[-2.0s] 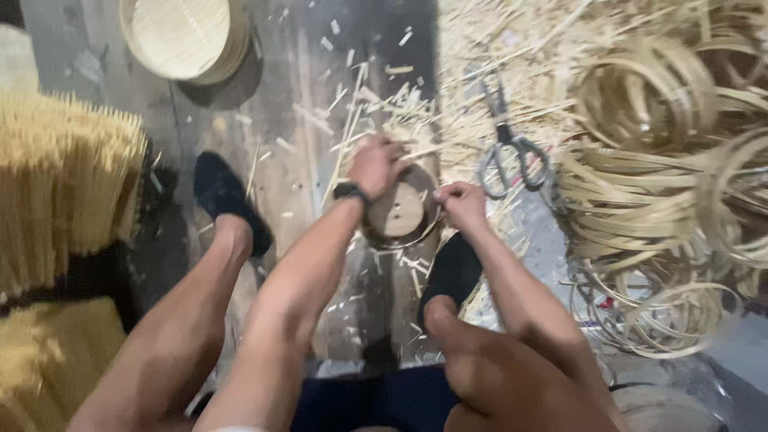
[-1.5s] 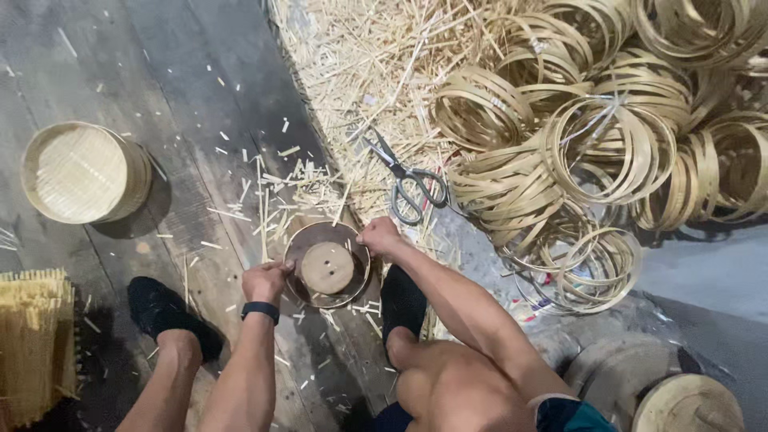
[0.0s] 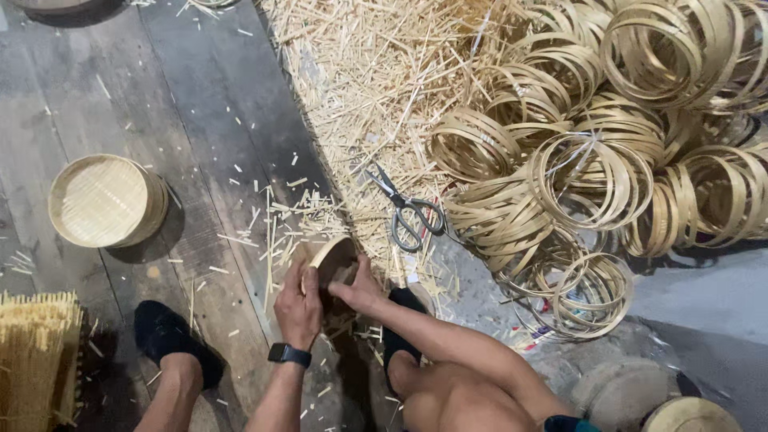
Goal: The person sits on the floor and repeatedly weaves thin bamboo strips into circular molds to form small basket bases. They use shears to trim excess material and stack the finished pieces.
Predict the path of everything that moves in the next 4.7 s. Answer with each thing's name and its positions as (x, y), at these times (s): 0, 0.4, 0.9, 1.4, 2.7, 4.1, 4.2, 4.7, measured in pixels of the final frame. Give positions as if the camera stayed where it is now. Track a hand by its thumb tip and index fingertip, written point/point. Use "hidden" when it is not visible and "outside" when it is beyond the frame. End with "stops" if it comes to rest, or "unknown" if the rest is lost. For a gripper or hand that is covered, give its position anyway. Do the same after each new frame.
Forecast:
round wooden mold: (338, 269) (334, 281) (400, 249) (394, 260) (286, 295) (248, 350) (248, 350) hidden
round woven bamboo tray: (329, 262) (324, 277) (284, 294) (264, 276) (87, 209) stops
woven bamboo mat: hidden hidden hidden hidden outside outside (182, 291) (300, 294)
left hand: (313, 271)/(305, 266) (295, 273)/(297, 268) (285, 274)/(269, 273) (308, 302)/(302, 288) (284, 283)/(287, 281) outside (176, 369)/(176, 344) (270, 316)/(257, 314)
right hand: (331, 287)/(359, 253) (343, 288)/(357, 264) (402, 267)/(421, 227) (399, 276)/(415, 235) (359, 253)/(347, 244) (362, 286)/(359, 295) (359, 276)/(348, 290) (331, 285)/(335, 273)

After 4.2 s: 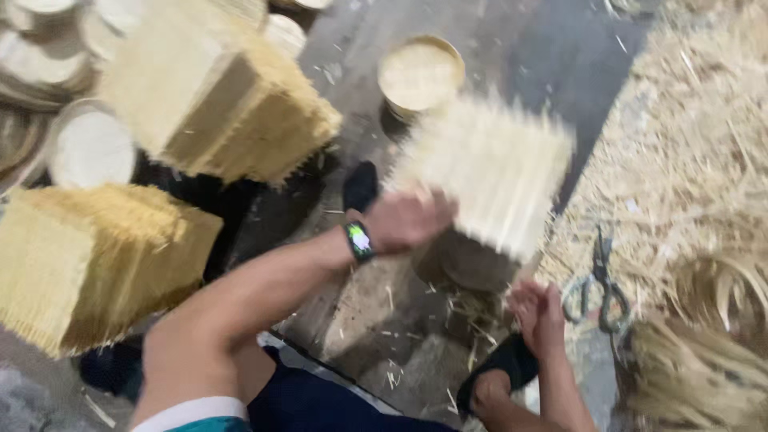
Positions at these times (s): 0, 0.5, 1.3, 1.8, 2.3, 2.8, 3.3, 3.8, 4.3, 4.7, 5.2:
woven bamboo mat: (482, 174) (485, 248) (508, 249) stops
thin bamboo hoop: hidden hidden hidden outside outside outside outside (607, 314) (539, 392) (514, 246) (534, 218)
left hand: (428, 216)/(450, 203) (447, 240)/(437, 229) (446, 283)/(445, 289) (443, 274)/(444, 276) (492, 330)/(494, 333) (502, 334)/(504, 337) (715, 367)/(735, 356) (607, 297)/(593, 305) (556, 251)/(578, 293) (511, 212)/(521, 229) (463, 186)/(463, 215)
right hand: (548, 286)/(525, 284) (514, 268)/(524, 262) outside outside outside outside outside (612, 337)/(632, 315) (530, 314)/(535, 307) (470, 224)/(468, 163) (613, 248)/(575, 241)

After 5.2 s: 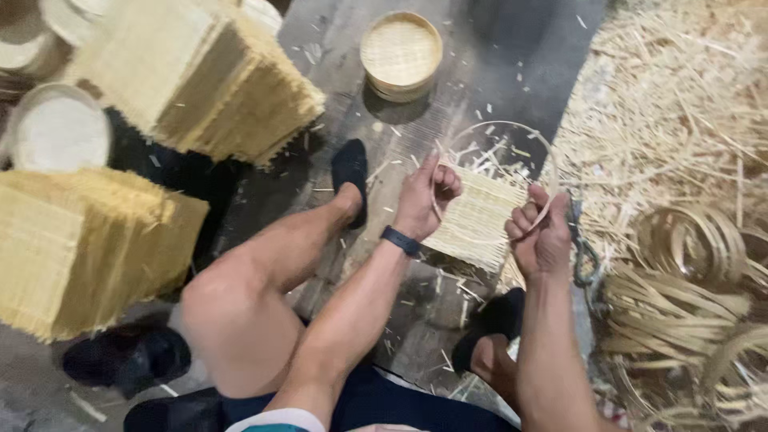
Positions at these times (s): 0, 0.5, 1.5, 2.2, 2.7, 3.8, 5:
woven bamboo mat: (475, 217) (475, 217) (475, 217) (475, 217) (474, 227) (462, 228) (470, 222)
thin bamboo hoop: (494, 174) (481, 240) (464, 222) (461, 230) (467, 236) (462, 229) hidden
left hand: (432, 151)/(434, 178) (448, 174)/(440, 193) (432, 206)/(427, 202) (425, 214)/(421, 210) (468, 201)/(467, 196) (469, 192)/(466, 191) (457, 205)/(446, 197)
right hand: (559, 194)/(528, 192) (542, 217)/(528, 227) (500, 235)/(504, 234) (495, 242)/(499, 242) (428, 262)/(439, 229) (483, 203)/(481, 202) (566, 197)/(570, 194)

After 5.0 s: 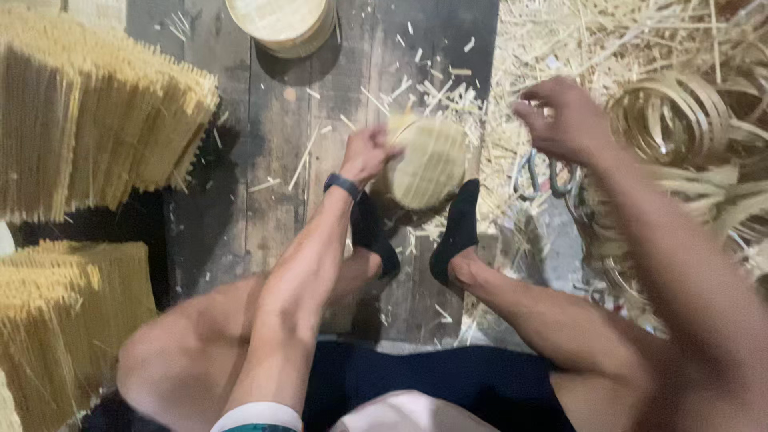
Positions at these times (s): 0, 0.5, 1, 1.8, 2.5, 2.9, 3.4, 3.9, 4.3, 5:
metal shears: (550, 168) (550, 168) (550, 168) (518, 191) (484, 160) (478, 159) (481, 156) (486, 163) (491, 156) (472, 164)
woven bamboo mat: (426, 161) (429, 181) (429, 181) (420, 167) (430, 177) (427, 176) (427, 173) (423, 173) stops
left hand: (401, 151)/(389, 144) (396, 216)/(400, 208) (359, 169)/(360, 161) (443, 181)/(408, 140) (451, 198)/(427, 151) (439, 206)/(434, 152) (440, 198)/(420, 145) (431, 203)/(433, 147) (440, 199)/(431, 145) (432, 206)/(427, 150)
right hand: (516, 110)/(522, 101) (434, 200)/(446, 150) (417, 198)/(414, 149) (508, 209)/(526, 197) (493, 181)/(512, 168) (485, 179)/(509, 170) (497, 175)/(512, 167) (502, 177)/(512, 168) (495, 173)/(510, 164) (487, 183)/(503, 170)

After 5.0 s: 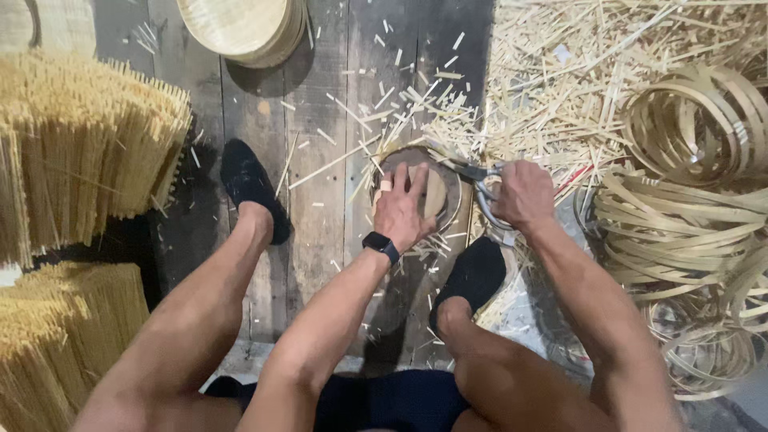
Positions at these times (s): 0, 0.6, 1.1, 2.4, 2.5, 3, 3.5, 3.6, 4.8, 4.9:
round wooden mold: (419, 190) (417, 188) (419, 191) (417, 190) (418, 188) (430, 212) (430, 212) (430, 212) (430, 184) (444, 199)
metal shears: (476, 175) (488, 176) (491, 176) (497, 171) (520, 157) (510, 150) stops
woven bamboo mat: (419, 191) (417, 189) (419, 192) (417, 191) (418, 189) (430, 214) (430, 212) (430, 209) (428, 185) (437, 189)
left hand: (430, 223)/(424, 164) (436, 220)/(422, 163) (430, 230)/(438, 169) (420, 229)/(435, 174) (424, 221)/(431, 172) (430, 172)/(427, 166) (425, 175)/(420, 170) (406, 188)/(397, 183) (400, 223)/(393, 202) (411, 225)/(404, 197)
right hand: (494, 192)/(513, 177) (499, 190)/(518, 181) (498, 191)/(521, 176) (509, 183)/(523, 179) (517, 178)/(539, 180) (478, 197)/(487, 189) (472, 199)/(478, 200) (469, 209)/(474, 209) (466, 207)/(478, 195) (453, 209)/(467, 190)

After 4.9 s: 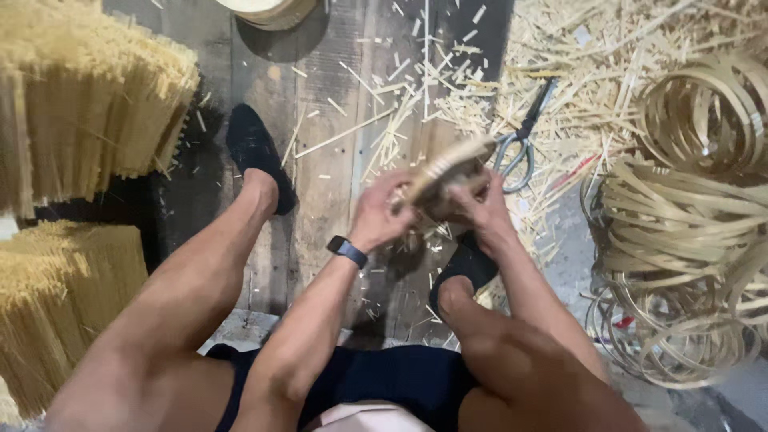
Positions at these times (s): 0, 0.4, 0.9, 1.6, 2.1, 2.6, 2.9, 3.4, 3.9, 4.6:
round wooden mold: (451, 179) (446, 182) (485, 197) (501, 211) (495, 197) (444, 148) (452, 153) (452, 151) (434, 154) (425, 159)
woven bamboo mat: (446, 167) (435, 167) (406, 164) outside outside outside outside outside outside hidden
woven bamboo mat: hidden hidden hidden hidden hidden outside outside outside outside (232, 17)
left hand: (417, 203)/(412, 174) (417, 165)/(421, 156) (369, 188)/(372, 183) (286, 24)/(283, 5) (266, 3)/outside unknown
right hand: (461, 189)/(475, 172) (441, 208)/(459, 179) (499, 216)/(497, 185) (516, 228)/(515, 204) (516, 212)/(508, 188) (489, 163)/(471, 162) (492, 184)/(474, 189) (495, 186)/(480, 192) (462, 187)/(455, 198) (503, 185)/(480, 184)

